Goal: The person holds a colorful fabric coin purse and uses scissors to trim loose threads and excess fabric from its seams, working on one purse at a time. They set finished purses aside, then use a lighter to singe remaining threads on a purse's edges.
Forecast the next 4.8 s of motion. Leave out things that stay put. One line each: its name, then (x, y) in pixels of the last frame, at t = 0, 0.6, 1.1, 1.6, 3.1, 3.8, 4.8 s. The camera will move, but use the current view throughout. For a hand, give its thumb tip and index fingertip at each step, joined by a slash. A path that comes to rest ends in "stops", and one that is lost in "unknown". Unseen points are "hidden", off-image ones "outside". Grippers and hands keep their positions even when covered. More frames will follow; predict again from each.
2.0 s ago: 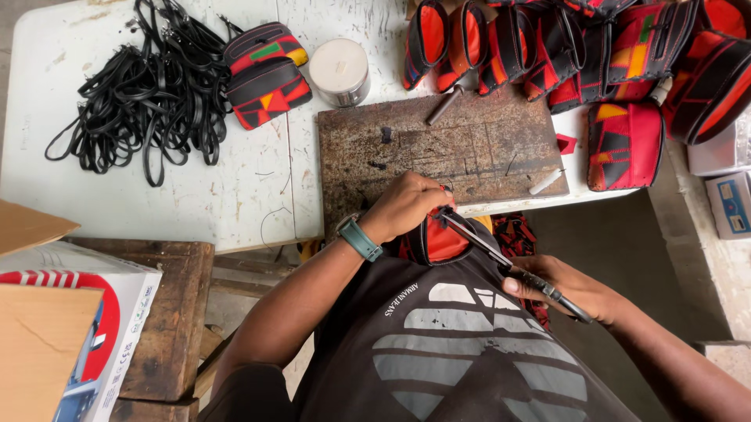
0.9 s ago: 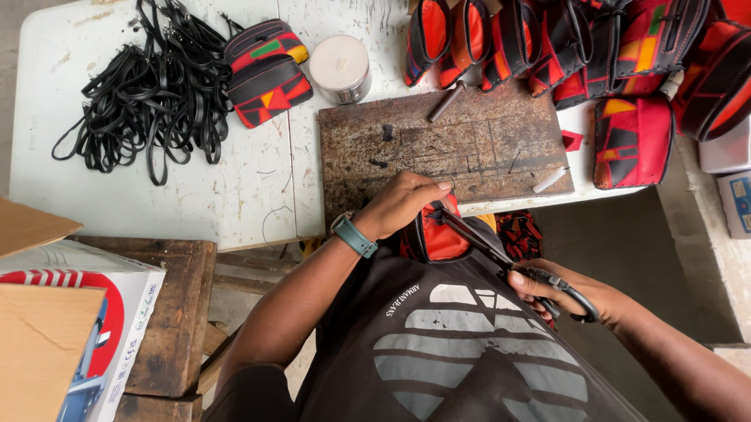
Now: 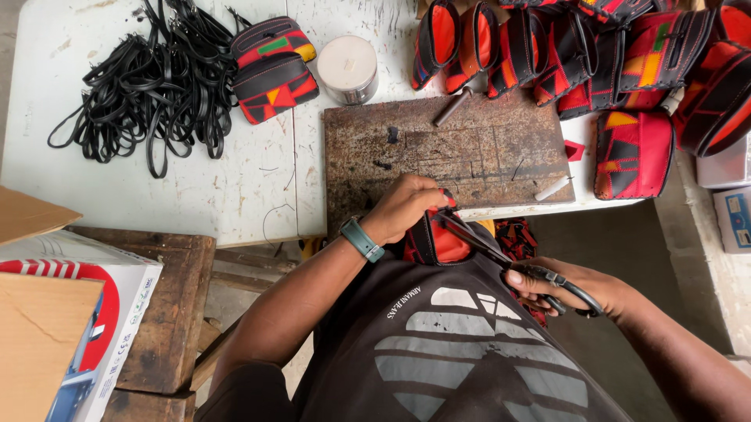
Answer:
large black scissors: (509, 263) (502, 263) (498, 263) (528, 281) (478, 201) (491, 170) (447, 153)
red patterned coin purse with green patch: (437, 236) (436, 236) (434, 234) (434, 228) (427, 201) (435, 219) (416, 230)
left hand: (446, 198)/(438, 212) (447, 199)/(447, 213) (442, 195)/(448, 206) (435, 185)/(439, 200) (445, 202)/(455, 149) (434, 204)/(441, 162) (423, 195)/(418, 182)
right hand: (508, 275)/(530, 298) (493, 279)/(508, 291) (483, 281)/(507, 293) (522, 310)/(550, 316) (447, 219)/(466, 211) (461, 190)/(480, 176) (435, 205)/(441, 181)

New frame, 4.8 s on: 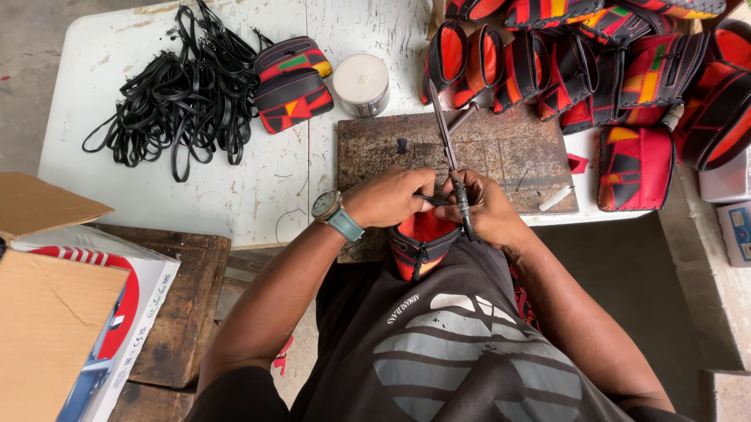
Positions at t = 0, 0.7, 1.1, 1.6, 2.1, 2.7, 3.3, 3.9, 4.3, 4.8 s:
large black scissors: (453, 168) (508, 258) (512, 255) (507, 255) (454, 240) (496, 200) outside outside outside (538, 106)
red patterned coin purse with green patch: (422, 241) (424, 248) (427, 252) (427, 250) (406, 257) (449, 193) (654, 37) (641, 42) stops
red patterned coin purse with blue patch: (552, 11) (552, 11) (552, 11) (552, 11) (552, 11) (552, 11) (552, 11) outside outside (466, 170)
left hand: (429, 206)/(424, 194) (448, 197)/(442, 191) (459, 197)/(449, 191) (456, 195)/(444, 192) (431, 193)/(421, 194) (454, 206)/(475, 148) (656, 91)/outside outside outside (455, 134)/(477, 111)
right hand: (440, 216)/(447, 194) (499, 275)/(514, 283) (499, 272)/(518, 278) (495, 281)/(519, 281) (445, 263)/(449, 241) (470, 215)/(484, 197) (679, 175)/(691, 170) (676, 186)/(684, 181) (674, 181)/(672, 188) (486, 143)/(506, 132)

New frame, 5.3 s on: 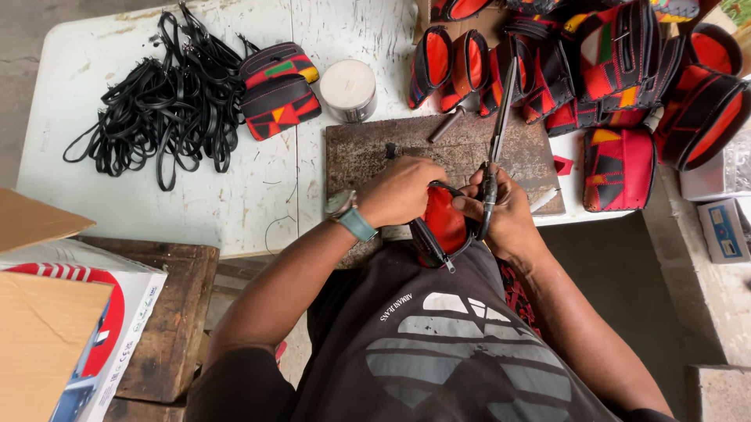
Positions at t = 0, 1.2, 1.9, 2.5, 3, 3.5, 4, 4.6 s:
large black scissors: (493, 158) (492, 166) (491, 165) (516, 251) (519, 254) (528, 254) (528, 254) (537, 231)
red patterned coin purse with blue patch: (441, 225) (430, 230) (434, 232) (440, 251) stops
left hand: (424, 189)/(443, 181) (420, 206)/(430, 168) (443, 172)/(431, 172) (470, 184)/(458, 183) (474, 186)/(460, 185) (477, 189)/(464, 185) (477, 191)/(463, 188) (477, 194)/(467, 191)
right hand: (457, 203)/(474, 184) (451, 202)/(469, 185) (457, 203)/(469, 193) (503, 271)/(512, 278) (503, 273)/(524, 280) (514, 271)/(527, 264) (511, 272)/(527, 268) (500, 249)/(509, 236)

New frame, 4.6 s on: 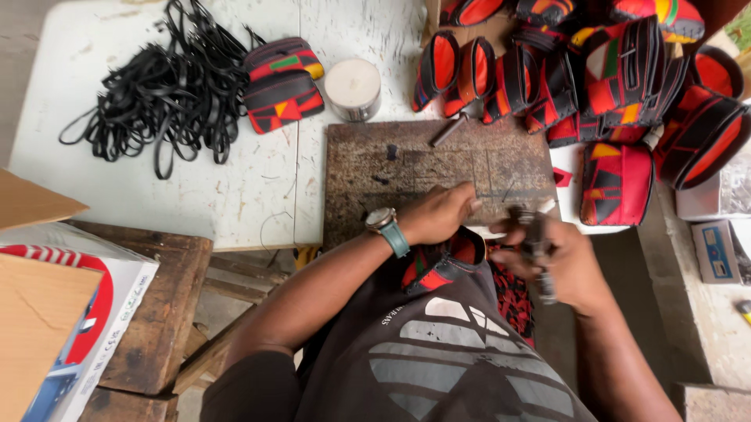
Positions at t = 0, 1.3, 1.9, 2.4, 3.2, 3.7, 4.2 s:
large black scissors: (536, 244) (471, 211) (522, 282) (538, 240) (484, 168) (499, 144) (499, 161)
red patterned coin purse with blue patch: (441, 260) (422, 266) (428, 250) (428, 232) (441, 195) (442, 183) (418, 205)
left hand: (478, 203)/(468, 199) (413, 233)/(411, 242) (436, 209)/(443, 212) (428, 186)/(427, 197) (451, 201)/(441, 183) (442, 191)/(444, 166) (442, 159)/(420, 169)
right hand: (498, 260)/(508, 247) (441, 239)/(454, 228) (519, 301)/(530, 315) (499, 279)/(517, 278) (449, 198)/(468, 187) (456, 185)/(475, 168) (473, 189)/(478, 196)

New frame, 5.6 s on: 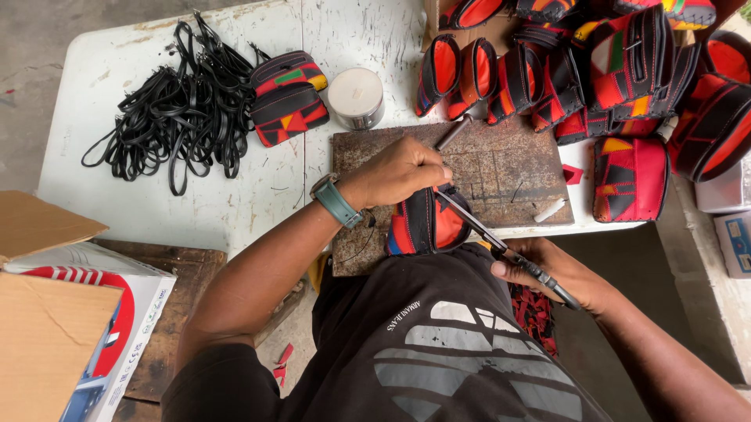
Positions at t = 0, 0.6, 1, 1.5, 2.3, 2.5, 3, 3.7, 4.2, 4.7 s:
large black scissors: (505, 249) (499, 247) (499, 252) (497, 268) (504, 269) (502, 268) (498, 284) (579, 229) (701, 212) (724, 210)
red patterned coin purse with blue patch: (427, 222) (423, 221) (419, 224) (410, 250) (415, 245) (416, 247) (409, 233) (478, 254) (467, 105) (558, 57)
left hand: (448, 175)/(434, 190) (442, 175)/(432, 191) (442, 180)/(422, 196) (419, 220)/(431, 223) (429, 207)/(428, 213) (432, 211)/(424, 215) (423, 194)/(420, 204) (484, 292)/(495, 232) (466, 164)/(503, 112) (591, 47)/(559, 22)
right hand: (492, 268)/(505, 270) (482, 267)/(508, 272) (482, 271)/(516, 270) (500, 291)/(493, 273) (492, 290)/(513, 294) (488, 288)/(516, 291) (486, 300)/(513, 300) (567, 260)/(539, 263) (671, 236)/(638, 235) (682, 221)/(660, 225)

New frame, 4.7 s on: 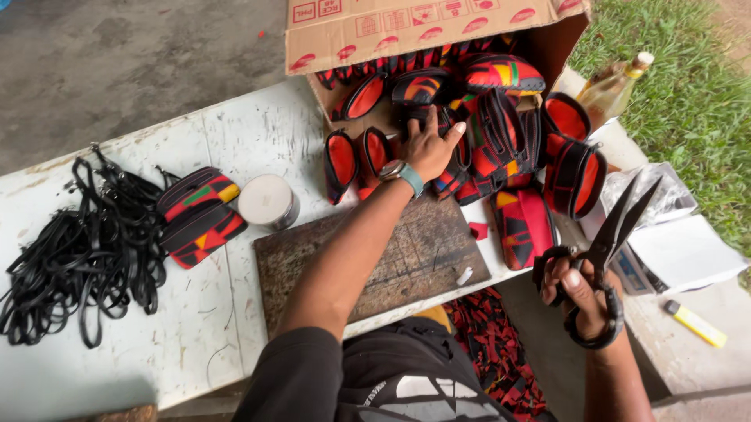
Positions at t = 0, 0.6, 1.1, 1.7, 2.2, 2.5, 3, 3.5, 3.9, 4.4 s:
large black scissors: (598, 256) (604, 250) (590, 250) (412, 216) (370, 237) (405, 249) (412, 276) (409, 279) (374, 338) (399, 315)
red and black patterned coin purse: (422, 87) (427, 84) (391, 74) (355, 228) (363, 266) (360, 315) (371, 345) (372, 331) (374, 377) (383, 375)
left hand: (462, 124)/(433, 104) (416, 97)/(415, 92) (364, 85)/(355, 71) (321, 196)/(323, 178) (347, 217)/(354, 210) (388, 338)/(356, 252) (355, 308)/(354, 291) (359, 285)/(368, 290) (378, 321)/(383, 316) (376, 320)/(387, 323)
right hand: (570, 273)/(558, 276) (573, 261)/(566, 274) (557, 258)/(553, 270) (389, 242)/(415, 203) (364, 265)/(384, 249) (373, 297)/(391, 274) (398, 304)/(408, 287) (391, 296)/(399, 283) (397, 338)/(396, 324) (381, 346)/(394, 327)

